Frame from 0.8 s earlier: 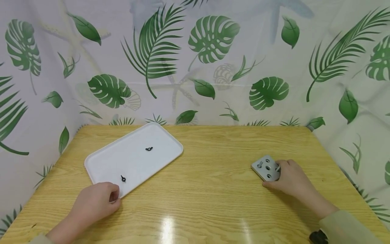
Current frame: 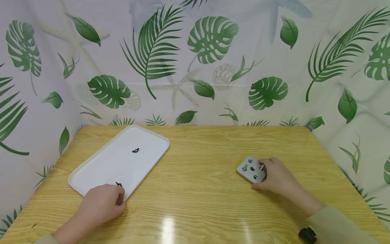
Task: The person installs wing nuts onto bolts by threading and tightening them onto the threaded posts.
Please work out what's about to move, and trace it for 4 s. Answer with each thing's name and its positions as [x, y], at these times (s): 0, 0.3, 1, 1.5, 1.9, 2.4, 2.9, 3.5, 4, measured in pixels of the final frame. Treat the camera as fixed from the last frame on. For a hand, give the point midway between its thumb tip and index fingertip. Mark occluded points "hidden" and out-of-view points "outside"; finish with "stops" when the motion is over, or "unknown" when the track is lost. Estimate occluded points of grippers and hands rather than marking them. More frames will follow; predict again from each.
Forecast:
white plastic tray: [120, 163] [115, 165] stops
square metal plate with bolts: [252, 169] [245, 171] [228, 172] [217, 173] [211, 175] [202, 176] [200, 175] stops
black wing nut: [135, 150] [129, 151] stops
left hand: [133, 199] [136, 197] [142, 196] [149, 193] [150, 192] stops
right hand: [256, 170] [249, 170] [234, 171] [225, 171] [219, 172] [211, 174] [210, 172] stops

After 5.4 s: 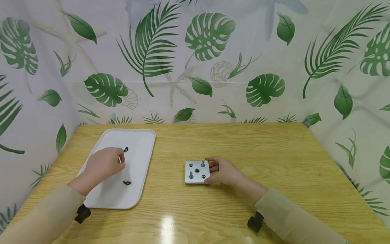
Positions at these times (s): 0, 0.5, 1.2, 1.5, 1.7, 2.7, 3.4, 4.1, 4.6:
black wing nut: [126, 150] [126, 150] [125, 148] [126, 148] [126, 148] hidden [126, 146] [137, 145] [145, 145]
left hand: [134, 162] [135, 152] [136, 147] [136, 148] [136, 149] [136, 148] [136, 147] [148, 145] [155, 143]

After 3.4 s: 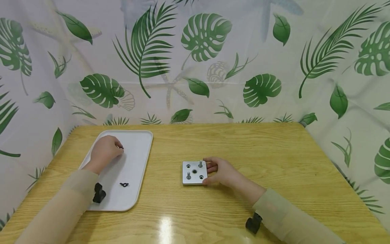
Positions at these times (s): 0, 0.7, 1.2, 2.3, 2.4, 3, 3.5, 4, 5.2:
black wing nut: [122, 148] [134, 147] [142, 146] [157, 150] [158, 151] [172, 159] [182, 165] [188, 168] [189, 171]
left hand: [133, 149] [146, 146] [152, 145] [167, 147] [168, 148] [181, 156] [190, 162] [194, 165] [197, 166]

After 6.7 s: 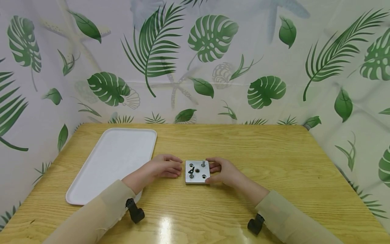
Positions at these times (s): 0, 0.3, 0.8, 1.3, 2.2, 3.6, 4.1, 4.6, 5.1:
left hand: [189, 160] [189, 159] [192, 163] [194, 165] [195, 167] [195, 166] [194, 165] [196, 166] [198, 168]

